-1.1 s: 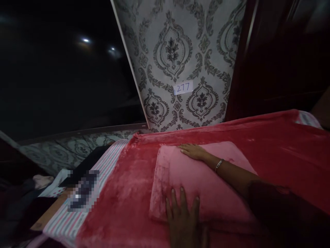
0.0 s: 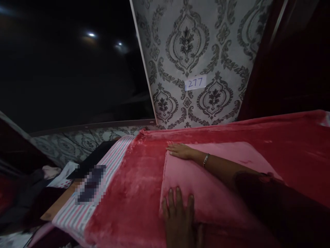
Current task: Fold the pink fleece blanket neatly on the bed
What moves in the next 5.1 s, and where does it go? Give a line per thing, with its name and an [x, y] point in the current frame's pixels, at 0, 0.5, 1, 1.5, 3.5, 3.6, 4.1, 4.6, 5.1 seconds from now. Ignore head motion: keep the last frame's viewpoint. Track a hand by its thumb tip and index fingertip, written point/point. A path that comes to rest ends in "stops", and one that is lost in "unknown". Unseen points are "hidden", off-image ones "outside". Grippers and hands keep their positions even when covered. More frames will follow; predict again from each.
left hand: [198, 221]/[191, 194] [196, 219]/[190, 194] [192, 203]/[189, 185] [198, 195]/[193, 174] [172, 180]/[162, 167] [171, 183]/[161, 169] [218, 187]/[214, 172] [269, 183]/[279, 171] [249, 144]/[248, 142]
right hand: [169, 153]/[166, 149] [171, 148]/[168, 140] [242, 211]/[225, 184] [248, 211]/[233, 185] [307, 205]/[290, 182] [313, 206]/[295, 181] [301, 208]/[289, 189] [305, 215]/[290, 193] [309, 219]/[285, 199]

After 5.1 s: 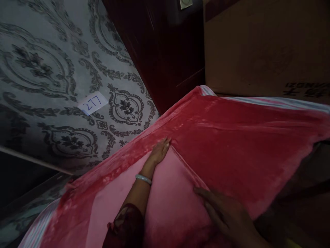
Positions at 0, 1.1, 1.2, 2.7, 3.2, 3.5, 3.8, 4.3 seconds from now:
left hand: [169, 145]/[171, 140] [171, 203]/[174, 179] [164, 187]/[167, 169] [132, 184]/[136, 171] [126, 188]/[128, 174] [122, 232]/[130, 204] [126, 222]/[130, 199] [112, 193]/[115, 185]
right hand: [208, 203]/[194, 192] outside outside outside outside outside outside outside

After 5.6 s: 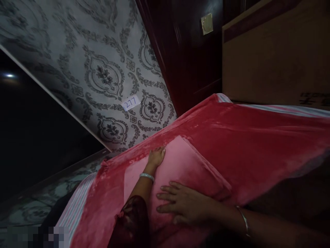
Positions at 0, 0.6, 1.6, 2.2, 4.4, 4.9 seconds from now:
left hand: [165, 150]/[164, 146] [192, 155]/[193, 145] [174, 165]/[172, 153] [140, 227]/[138, 211] [131, 193]/[122, 180] unknown
right hand: [173, 228]/[156, 213] [193, 206]/[176, 191] [193, 206]/[178, 191] [224, 199]/[207, 175] [201, 154]/[196, 138] [204, 158]/[198, 151]

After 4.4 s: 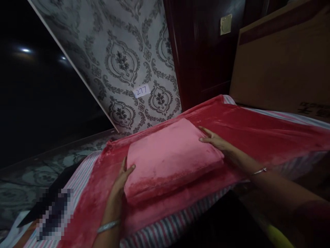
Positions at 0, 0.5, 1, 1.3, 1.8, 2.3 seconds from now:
folded pink fleece blanket: [169, 157] [172, 163] [171, 163] [173, 166] [172, 167] [169, 170]
right hand: [199, 140]/[197, 128] [201, 144]/[197, 139] [204, 150]/[199, 137] [212, 148]/[209, 143] [225, 163]/[219, 163] [194, 167]/[193, 164]

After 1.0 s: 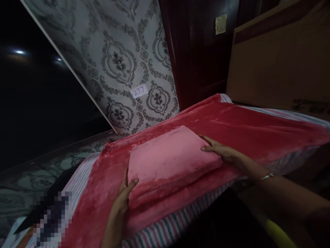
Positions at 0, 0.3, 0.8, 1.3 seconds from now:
folded pink fleece blanket: [170, 162] [172, 166] [171, 166] [168, 169]
left hand: [135, 177]/[131, 167] [141, 186]/[135, 175] [141, 188]/[133, 178] [139, 196]/[129, 185]
right hand: [202, 148]/[197, 136] [209, 146]/[206, 141] [223, 160]/[217, 161] [193, 166]/[192, 162]

